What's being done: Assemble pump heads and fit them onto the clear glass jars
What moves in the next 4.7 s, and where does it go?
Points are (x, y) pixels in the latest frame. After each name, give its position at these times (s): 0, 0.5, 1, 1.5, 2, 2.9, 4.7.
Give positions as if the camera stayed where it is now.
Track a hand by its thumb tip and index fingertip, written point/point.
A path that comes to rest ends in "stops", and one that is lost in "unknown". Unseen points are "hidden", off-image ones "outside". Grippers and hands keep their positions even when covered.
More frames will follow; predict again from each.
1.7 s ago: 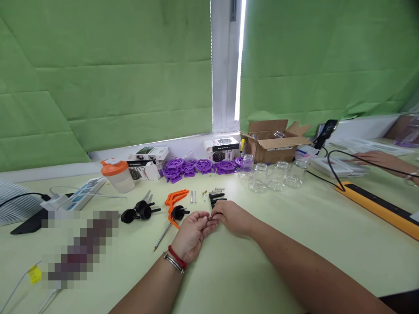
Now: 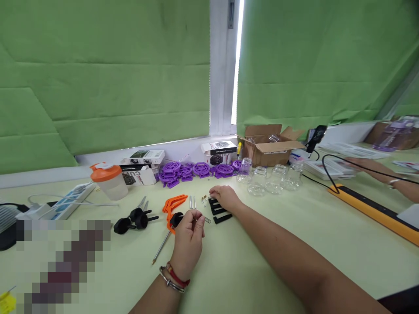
black pump head with metal rod: (176, 220) (176, 220) (176, 220) (176, 220) (176, 220) (176, 220) (193, 228)
orange plastic lever: (169, 220) (169, 220) (169, 220) (169, 220) (169, 220) hidden (199, 222)
small metal spring: (207, 220) (207, 220) (207, 220) (208, 220) (208, 220) (229, 193) (225, 197)
left hand: (205, 217)/(204, 221) (205, 217)/(204, 220) (205, 216)/(205, 219) (206, 216)/(205, 220) (206, 217)/(205, 220) (182, 209)/(179, 208) (191, 232)/(201, 227)
right hand: (211, 194)/(208, 193) (210, 197)/(207, 197) (214, 209)/(208, 196) (210, 219)/(206, 197) (217, 203)/(215, 189) (232, 193)/(230, 194) (196, 218)/(193, 222)

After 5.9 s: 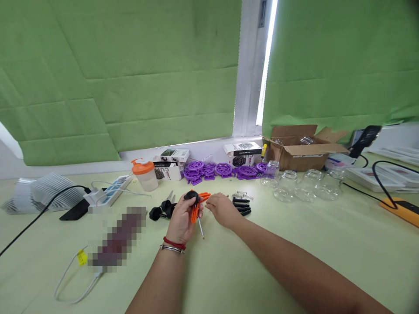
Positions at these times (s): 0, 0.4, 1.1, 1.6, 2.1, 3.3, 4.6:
black pump head with metal rod: (192, 197) (206, 202) (174, 197) (150, 203) (151, 205) (164, 226) (163, 228)
orange plastic lever: (194, 212) (208, 218) (218, 201) (194, 210) (197, 208) (201, 205) (201, 205)
left hand: (197, 199)/(196, 195) (209, 201)/(206, 195) (178, 194)/(176, 192) (154, 195)/(146, 203) (151, 194)/(141, 208) (163, 214)/(158, 230) unknown
right hand: (206, 205)/(207, 213) (205, 211)/(207, 212) (215, 206)/(217, 209) (208, 214)/(204, 215) (208, 212)/(207, 216) (224, 231)/(222, 229) (262, 222)/(269, 205)

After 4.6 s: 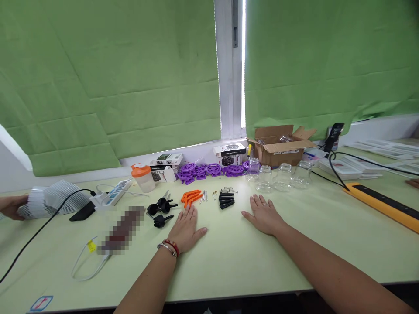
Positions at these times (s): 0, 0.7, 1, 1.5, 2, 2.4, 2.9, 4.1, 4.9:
black pump head with metal rod: (159, 222) (163, 216) (163, 217) (178, 212) (203, 220) (207, 217) (201, 219) (194, 220) (192, 220)

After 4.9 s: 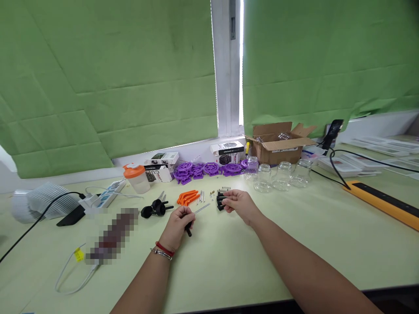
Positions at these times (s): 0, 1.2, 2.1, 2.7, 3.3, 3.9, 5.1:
black pump head with metal rod: (188, 223) (190, 224) (189, 224) (188, 221) (189, 220) (191, 208) (195, 208)
left hand: (196, 214)/(191, 215) (196, 230)/(198, 223) (190, 212)/(188, 221) (196, 225)/(193, 222) (197, 221)/(194, 221) (197, 208)/(198, 206) (203, 209)/(201, 203)
right hand: (221, 201)/(224, 199) (214, 191)/(209, 192) (220, 209)/(219, 212) (218, 189)/(216, 192) (210, 191)/(212, 190) (221, 196)/(225, 199) (223, 205)/(226, 204)

